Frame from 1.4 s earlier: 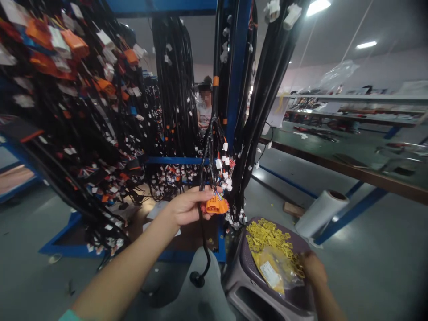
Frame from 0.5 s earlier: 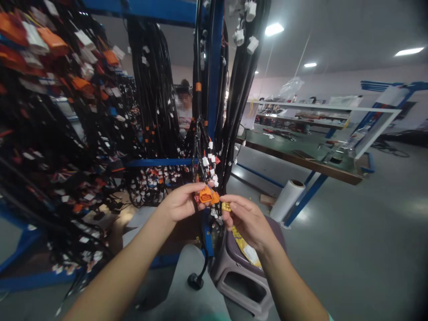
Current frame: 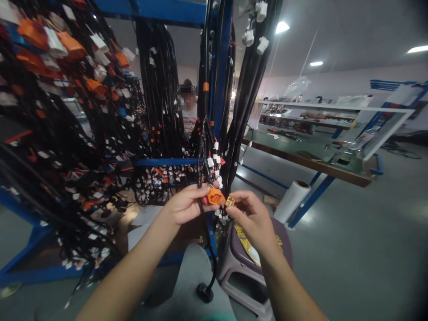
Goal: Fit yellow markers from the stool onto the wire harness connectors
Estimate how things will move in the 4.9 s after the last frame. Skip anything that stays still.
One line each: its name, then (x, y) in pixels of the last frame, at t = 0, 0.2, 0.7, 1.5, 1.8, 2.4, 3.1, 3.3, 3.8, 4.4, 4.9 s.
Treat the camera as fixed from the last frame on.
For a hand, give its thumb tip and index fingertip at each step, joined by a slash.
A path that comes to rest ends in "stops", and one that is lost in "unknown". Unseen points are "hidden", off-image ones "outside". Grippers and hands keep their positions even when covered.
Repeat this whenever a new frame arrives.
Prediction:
black wire harness with coloured connectors: (210, 177) (210, 177) (208, 176) (208, 176) (208, 176) (208, 175) (209, 176) (208, 176) (206, 177) (198, 175) (192, 173)
yellow plastic marker: (230, 202) (224, 201) (217, 198) (217, 203) (216, 200) (218, 201) (217, 203) (216, 203) (194, 206) hidden hidden
left hand: (213, 191)/(212, 189) (212, 191)/(216, 187) (212, 190)/(216, 185) (216, 193)/(216, 189) (216, 191)/(215, 189) (220, 192)/(216, 189) (220, 193)/(215, 192) (219, 194)/(215, 192) (202, 189)/(207, 193) (191, 190)/(193, 193) (169, 191)/(165, 198)
right hand: (226, 207)/(228, 198) (221, 205)/(223, 198) (216, 202)/(217, 197) (210, 210)/(218, 197) (210, 204)/(215, 192) (216, 200)/(215, 196) (216, 202)/(215, 197) (214, 202)/(216, 199) (217, 190)/(212, 186) (224, 188)/(223, 180) (197, 184)/(191, 181)

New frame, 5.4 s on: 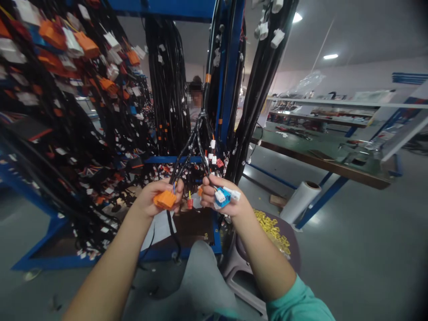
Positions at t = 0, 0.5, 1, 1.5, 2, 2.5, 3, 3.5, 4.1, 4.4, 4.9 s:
black wire harness with coloured connectors: (199, 171) (210, 171) (216, 169) (236, 169) (243, 167) (249, 165) (236, 164) (224, 163) (225, 166) stops
yellow plastic marker: hidden hidden hidden hidden hidden (293, 229) (263, 197) (243, 191) (237, 192) (237, 194) (234, 197)
left hand: (177, 189)/(181, 191) (205, 167)/(207, 179) (220, 176)/(221, 176) (239, 177)/(236, 192) unknown
right hand: (205, 176)/(206, 184) (204, 168)/(198, 179) (257, 205)/(250, 198) (300, 237)/(300, 239) (289, 234)/(290, 235) (291, 224)/(292, 227) (264, 199)/(263, 194) (248, 192)/(244, 192) (240, 192)/(240, 190) (236, 193)/(234, 184) (234, 193)/(232, 190)

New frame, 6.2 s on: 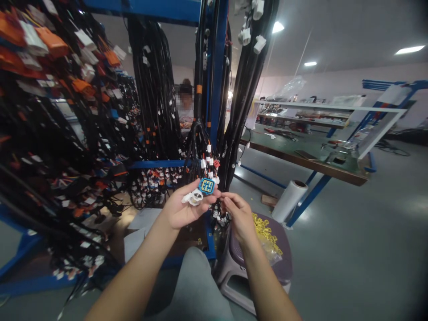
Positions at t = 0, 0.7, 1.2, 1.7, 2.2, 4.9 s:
black wire harness with coloured connectors: (204, 171) (198, 172) (196, 174) (193, 179) (189, 180) (211, 182)
yellow plastic marker: (207, 186) (201, 189) (199, 195) (178, 237) hidden hidden
left hand: (199, 183)/(215, 186) (192, 185)/(216, 186) (194, 187)/(207, 200) (172, 218)/(187, 232) (164, 193)/(161, 188) (214, 164)/(222, 165)
right hand: (224, 197)/(221, 195) (214, 193)/(213, 193) (222, 171)/(222, 166) (211, 141)/(196, 147) (193, 144)/(186, 147) (257, 242)/(260, 241)

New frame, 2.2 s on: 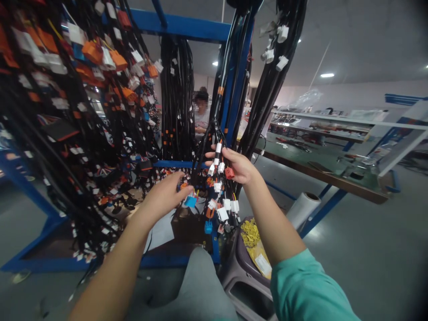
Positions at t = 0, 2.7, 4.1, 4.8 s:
black wire harness with coloured connectors: (214, 177) (232, 180) (235, 179) (240, 178)
left hand: (193, 185)/(188, 181) (235, 165)/(244, 166) (246, 169)/(246, 167) (253, 167)/(250, 168)
right hand: (220, 145)/(212, 148) (266, 248)/(268, 247) (256, 183)/(253, 177) (255, 179)/(255, 177)

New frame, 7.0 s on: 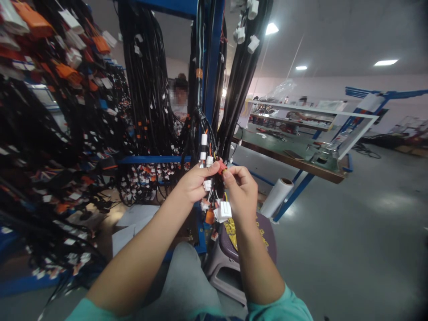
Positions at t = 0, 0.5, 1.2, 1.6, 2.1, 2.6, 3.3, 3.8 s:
left hand: (222, 163)/(220, 163) (225, 163)/(221, 164) (222, 163)/(221, 164) (222, 164)/(221, 163) (222, 165)/(220, 163) (224, 165)/(219, 164) (215, 163)/(215, 166) (203, 163)/(219, 165)
right hand: (225, 172)/(224, 177) (223, 171)/(228, 170) (225, 173)/(225, 174) (227, 172)/(225, 177) (226, 172)/(225, 176) (222, 172)/(226, 173) (223, 171)/(220, 169) (238, 188)/(236, 187)

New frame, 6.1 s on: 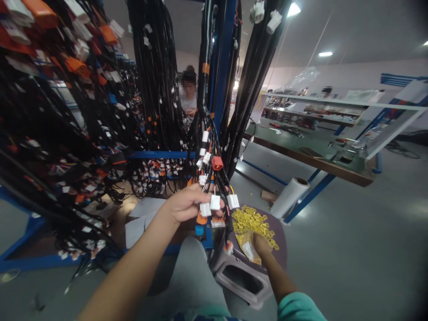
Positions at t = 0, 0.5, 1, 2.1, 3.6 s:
small yellow plastic marker: hidden hidden hidden (233, 218) (225, 207)
left hand: (214, 200)/(224, 193) (214, 198)/(222, 193) (209, 200)/(216, 197) (215, 208)/(222, 199) (222, 198)/(220, 200)

